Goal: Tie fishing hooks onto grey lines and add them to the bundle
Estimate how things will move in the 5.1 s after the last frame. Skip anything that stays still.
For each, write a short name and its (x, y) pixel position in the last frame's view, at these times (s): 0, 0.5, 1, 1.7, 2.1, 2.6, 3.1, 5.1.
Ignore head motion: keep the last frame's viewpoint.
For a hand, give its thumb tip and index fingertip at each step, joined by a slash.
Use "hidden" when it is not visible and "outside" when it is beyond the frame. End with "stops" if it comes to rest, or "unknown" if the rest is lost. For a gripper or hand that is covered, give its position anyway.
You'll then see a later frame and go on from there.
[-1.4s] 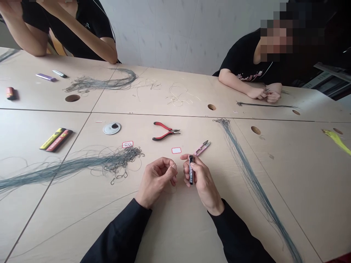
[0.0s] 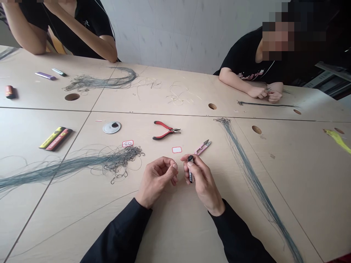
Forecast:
grey line with fishing hook: (176, 166) (177, 166) (179, 168) (179, 168) (179, 166) (177, 165) (177, 164) (217, 116)
left hand: (180, 163)/(176, 169) (180, 163)/(177, 169) (183, 165)/(178, 171) (182, 164)/(178, 171) (180, 165)/(178, 171) (178, 163)/(176, 169) (177, 163)/(175, 169) (216, 112)/(212, 110)
right hand: (187, 160)/(181, 162) (190, 157)/(182, 172) (185, 160)/(186, 181) (191, 158)/(185, 176) (180, 164)/(181, 171) (183, 163)/(180, 166) (183, 162)/(181, 168) unknown

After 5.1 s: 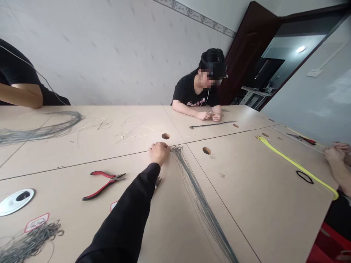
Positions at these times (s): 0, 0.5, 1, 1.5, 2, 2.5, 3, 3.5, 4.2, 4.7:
grey line with fishing hook: (171, 148) (175, 185) outside outside hidden hidden hidden hidden hidden hidden
left hand: (170, 144)/(166, 142) (129, 196)/(132, 198) outside outside outside outside outside outside outside outside

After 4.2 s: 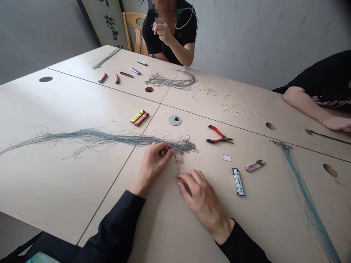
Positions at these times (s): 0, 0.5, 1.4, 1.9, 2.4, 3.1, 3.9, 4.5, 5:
grey line with fishing hook: (179, 174) (190, 193) outside outside (336, 220) (273, 201) (279, 232) (278, 230) (265, 225)
left hand: (171, 150)/(173, 152) (169, 150)/(173, 150) (160, 146)/(158, 135) (160, 144)/(157, 136) (180, 155)/(181, 150) unknown
right hand: (183, 182)/(177, 180) (196, 205)/(192, 210) outside unknown

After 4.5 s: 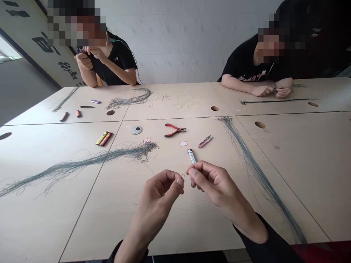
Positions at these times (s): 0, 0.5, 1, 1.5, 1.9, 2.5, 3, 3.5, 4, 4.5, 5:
black and white lighter: (192, 156) (192, 156) (192, 156) (192, 156) (192, 156) (192, 156) (192, 156) (192, 156) (192, 156) (195, 154) (186, 164)
grey line with fishing hook: (184, 175) (183, 177) (186, 176) (186, 178) (185, 179) (184, 176) (183, 172) (179, 171) (175, 160) (173, 159) (176, 160)
left hand: (185, 176)/(183, 188) (181, 178)/(183, 183) (183, 175)/(188, 176) (187, 177)/(188, 177) (184, 175)/(186, 181) (185, 170)/(186, 181) (181, 169)/(183, 177) (178, 166)/(180, 177) (176, 156)/(176, 164) stops
right hand: (187, 170)/(185, 180) (183, 177)/(184, 183) (184, 179)/(187, 188) (184, 179)/(186, 189) (184, 178)/(187, 190) (184, 175)/(185, 183) (188, 171)/(188, 181) (189, 167)/(188, 175) (200, 147)/(199, 142) (194, 153)/(195, 151) (189, 156)/(182, 168)

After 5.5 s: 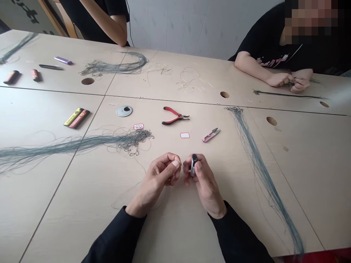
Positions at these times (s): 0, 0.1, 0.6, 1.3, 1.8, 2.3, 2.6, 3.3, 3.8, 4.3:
black and white lighter: (194, 165) (195, 166) (194, 173) (192, 174) (192, 176) (192, 176) (193, 174) (199, 165) (202, 167) (196, 159)
left hand: (180, 160)/(178, 168) (179, 159)/(177, 168) (183, 162)/(181, 170) (186, 163)/(185, 171) (187, 164)/(186, 172) (186, 164)/(185, 172) (185, 164)/(183, 171) (183, 163)/(181, 171) (183, 163)/(181, 170) (180, 161)/(179, 168)
right hand: (197, 160)/(187, 165) (194, 159)/(189, 161) (194, 161)/(192, 183) (193, 163)/(196, 184) (194, 163)/(196, 184) (194, 164)/(196, 185) (194, 162)/(194, 183) (192, 164)/(188, 175) (188, 166)/(185, 172) (192, 160)/(191, 164)

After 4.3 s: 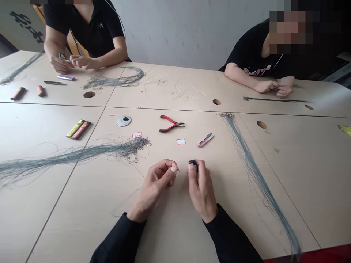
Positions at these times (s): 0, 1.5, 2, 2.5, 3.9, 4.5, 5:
black and white lighter: (192, 164) hidden (186, 175) stops
grey line with fishing hook: (178, 170) (224, 112) hidden hidden hidden hidden hidden
left hand: (177, 166)/(176, 173) (226, 108)/(221, 105) (210, 104)/(210, 104) (119, 140)/(124, 137) (123, 150)/(130, 147) (121, 149)/(130, 147) (120, 149)/(128, 147)

